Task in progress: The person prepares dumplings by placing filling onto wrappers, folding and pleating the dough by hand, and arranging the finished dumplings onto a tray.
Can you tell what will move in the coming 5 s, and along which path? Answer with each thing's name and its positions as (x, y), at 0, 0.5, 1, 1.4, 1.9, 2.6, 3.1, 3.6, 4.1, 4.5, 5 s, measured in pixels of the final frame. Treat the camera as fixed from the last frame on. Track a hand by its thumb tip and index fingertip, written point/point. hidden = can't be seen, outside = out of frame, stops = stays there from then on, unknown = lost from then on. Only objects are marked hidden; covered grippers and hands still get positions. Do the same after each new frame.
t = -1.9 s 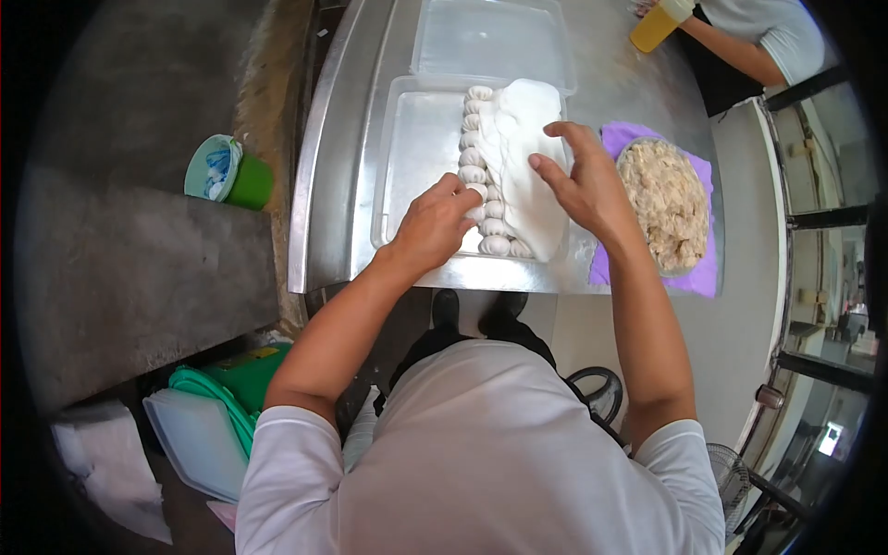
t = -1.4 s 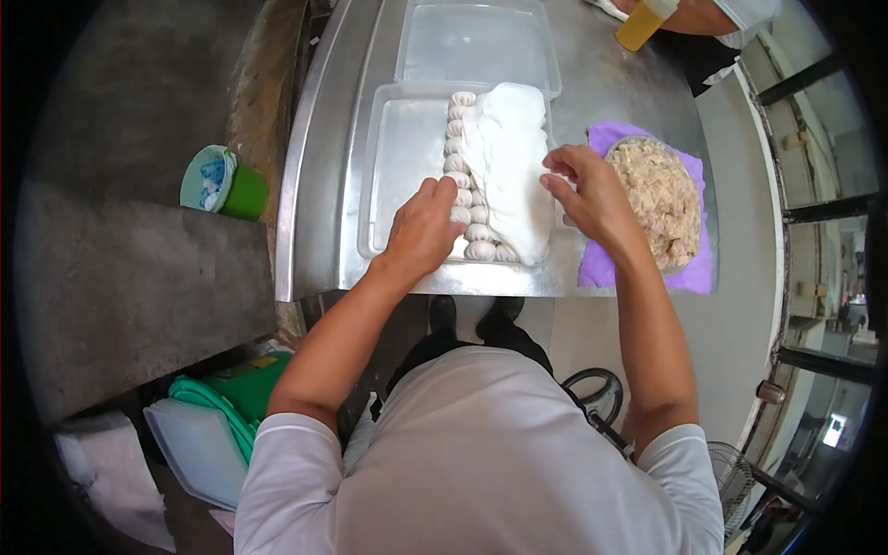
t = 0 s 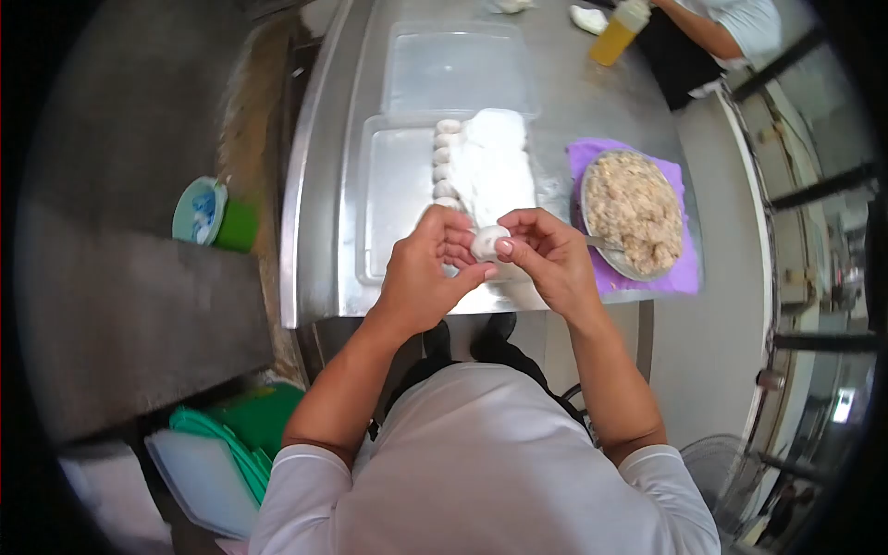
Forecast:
torn white dumpling: (490, 244) (635, 265) (661, 273) (653, 262) (669, 259) (597, 203) (115, 158) hidden hidden hidden hidden
flat metal spatula: (599, 243) (599, 243) (599, 243) (624, 256) (633, 262) (596, 239) (569, 223) stops
left hand: (488, 258)/(477, 235) (623, 266)/(624, 259) (653, 285)/(648, 276) (597, 264)/(602, 253) (605, 272)/(614, 262) (589, 202)/(586, 186) (109, 175)/(108, 164) (211, 174)/(216, 171) (232, 170)/(242, 146) (361, 255)/(362, 221) (441, 254)/(443, 238)
right hand: (501, 246)/(501, 224) (650, 277)/(645, 257) (674, 274)/(666, 259) (662, 263)/(660, 252) (674, 256)/(672, 245) (618, 219)/(613, 189) (484, 112)/(482, 112) (503, 170)/(505, 166) (496, 195)/(508, 187) (501, 190)/(504, 184) (493, 181)/(497, 175)

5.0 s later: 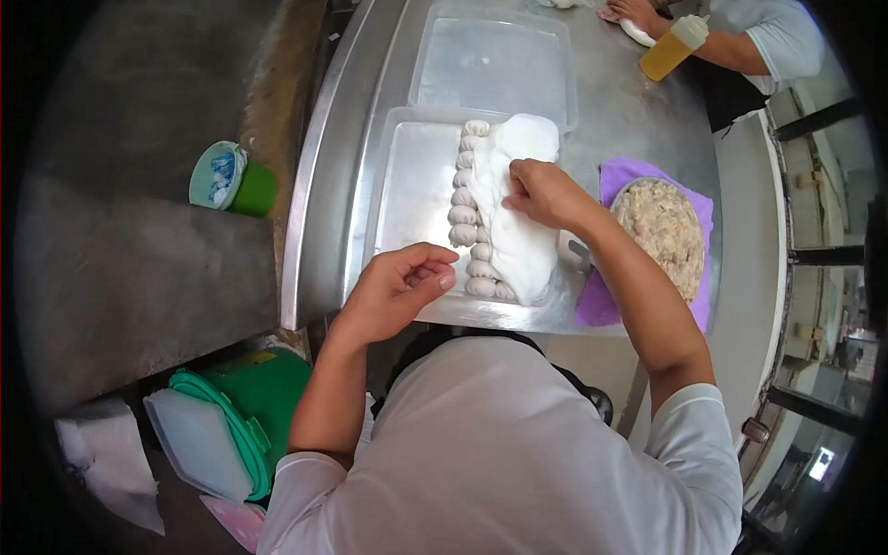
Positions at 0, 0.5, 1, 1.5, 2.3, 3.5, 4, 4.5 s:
flat metal spatula: (583, 253) (583, 253) (583, 253) (600, 266) (623, 284) (638, 341) (629, 281) (599, 271)
white dumpling wrapper: hidden hidden (599, 173) (613, 267) (636, 348) (654, 349) (660, 356) (642, 342)
left hand: (448, 280)/(453, 261) (447, 277)/(456, 265) (479, 267)/(487, 245) (613, 282)/(613, 267) (611, 281)/(628, 272) (612, 337)/(643, 336) (612, 293)/(626, 278) (631, 338)/(635, 320)
right hand: (516, 198)/(522, 193) (523, 192)/(527, 187) (614, 165)/(608, 157) (661, 273)/(632, 263) (660, 345)/(644, 331) (681, 348)/(665, 330) (687, 350)/(674, 332) (635, 369)/(656, 332)

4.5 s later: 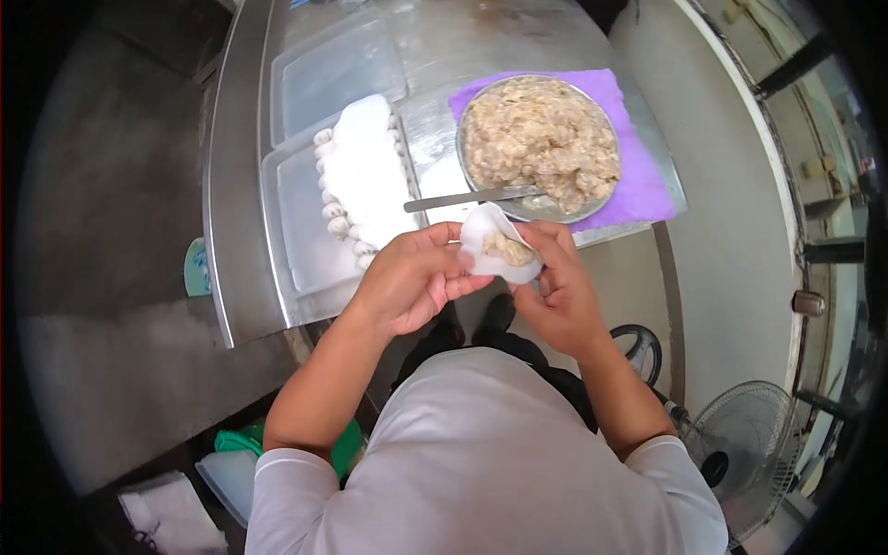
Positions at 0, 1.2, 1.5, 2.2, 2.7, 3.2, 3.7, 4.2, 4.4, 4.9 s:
white dumpling wrapper: (499, 246) (168, 391) (172, 389) (173, 370) (168, 360) (157, 368) (155, 368) (156, 362) (155, 354) (175, 320)
left hand: (464, 245)/(479, 225) (284, 389)/(256, 352) (270, 397)/(242, 359) (292, 385)/(262, 343) (307, 368)/(281, 328) (290, 361)/(275, 332) (272, 349)/(265, 326) (280, 339)/(272, 324) (273, 328)/(279, 306) (302, 290)/(309, 256)
right hand: (521, 281)/(513, 227) (280, 387)/(273, 374) (268, 387)/(262, 371) (294, 373)/(283, 359) (298, 355)/(288, 337) (283, 349)/(284, 327) (286, 350)/(286, 335) (287, 341)/(284, 327) (287, 339)/(284, 323) (314, 272)/(329, 282)

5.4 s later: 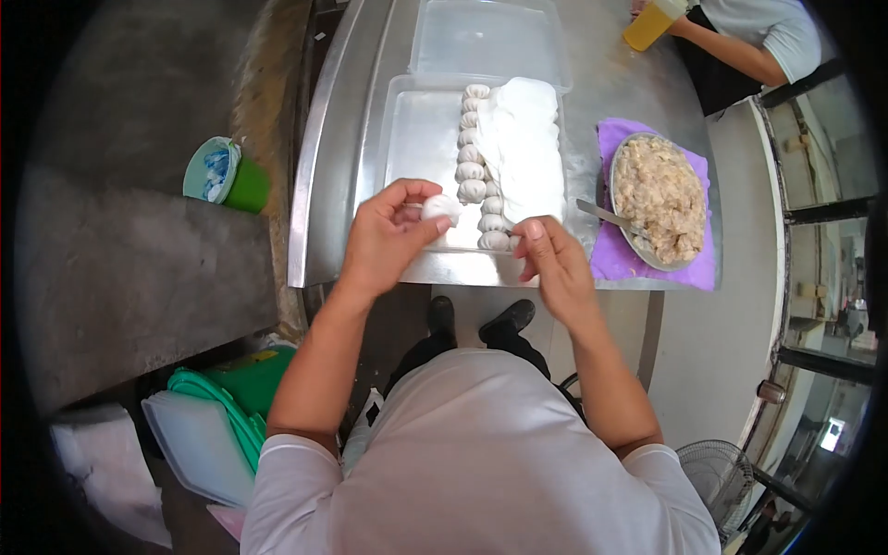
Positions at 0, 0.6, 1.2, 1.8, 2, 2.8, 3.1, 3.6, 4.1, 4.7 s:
flat metal spatula: (605, 215) (605, 215) (605, 215) (605, 215) (605, 215) (605, 215) (617, 219) (634, 225) (674, 222) (650, 240)
white dumpling wrapper: (441, 211) (470, 206) stops
white dumpling wrapper: hidden hidden hidden hidden hidden (613, 142) (590, 193) (656, 286) (666, 310) (666, 306)
left hand: (445, 225)/(441, 193) (468, 217)/(475, 192) (460, 212)/(444, 189) (446, 209)/(435, 205) (446, 210)/(436, 207) (484, 187)/(472, 156) (583, 186)/(586, 168) (596, 225)/(610, 210) (644, 231)/(658, 220) (631, 237)/(640, 233)
right hand: (523, 228)/(515, 244) (557, 243)/(556, 248) (519, 183)/(535, 176) (535, 169)/(531, 166) (523, 164)/(535, 161) (623, 131)/(619, 127) (649, 193)/(620, 193) (685, 269)/(658, 257) (688, 305)/(671, 293) (690, 300)/(673, 287)

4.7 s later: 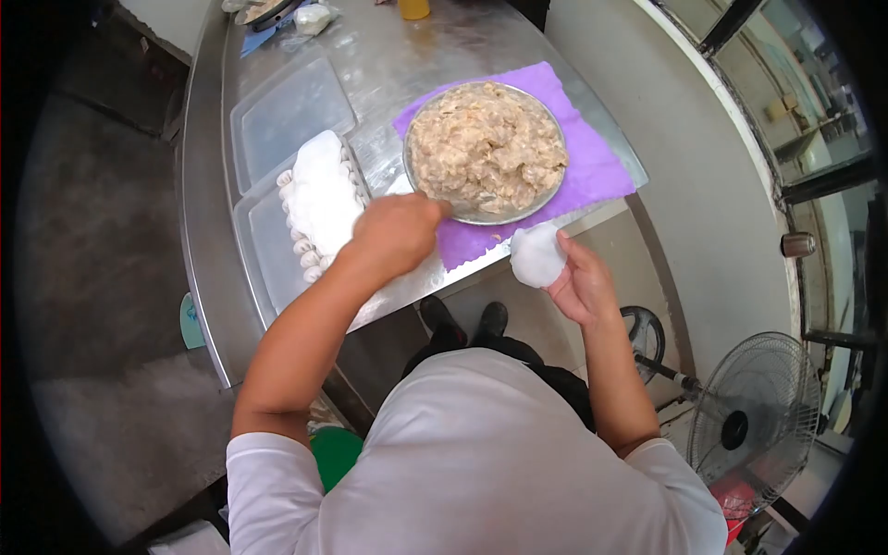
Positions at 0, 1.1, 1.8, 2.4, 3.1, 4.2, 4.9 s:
flat metal spatula: (452, 210) (503, 237) (500, 232) (465, 215) (458, 199) (449, 208) (491, 238)
white dumpling wrapper: (537, 255) (539, 231) (545, 236) (536, 242) (538, 239) (542, 239) (527, 239)
left hand: (412, 228)/(441, 209) (452, 262)/(483, 240) (441, 244)/(475, 230) (422, 230)/(454, 213) (416, 218)/(448, 202) (407, 223)/(441, 205) (437, 259)/(471, 241)
right hand: (564, 232)/(538, 230) (563, 206)/(540, 198) (580, 212)/(547, 208) (565, 216)/(537, 216) (566, 215)/(540, 214) (569, 215)/(544, 216) (557, 209)/(528, 206)

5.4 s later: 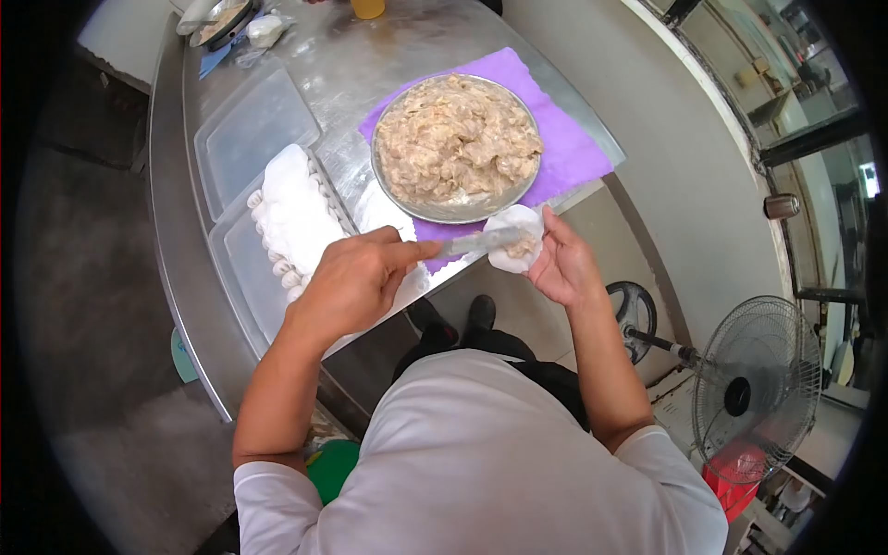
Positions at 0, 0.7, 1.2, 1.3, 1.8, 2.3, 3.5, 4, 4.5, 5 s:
flat metal spatula: (465, 244) (440, 200) (398, 225) stops
white dumpling wrapper: (513, 239) (509, 246) (444, 265) (431, 274) (317, 385) (261, 465) stops
left hand: (399, 272)/(437, 249) (416, 226)/(421, 202) (410, 261)/(417, 251) (399, 294)/(403, 264) (338, 438)/(317, 359) (295, 479)/(246, 449) (287, 481)/(248, 451) (280, 483)/(245, 452) (300, 487)/(267, 467) (271, 483)/(239, 452)
right hand: (547, 206)/(509, 209) (545, 214)/(507, 212) (464, 296)/(446, 239) (457, 304)/(437, 252) (348, 415)/(323, 359) (285, 470)/(254, 434) (277, 470)/(263, 462) (293, 467)/(274, 460) (284, 472)/(271, 467) (285, 469)/(267, 463)

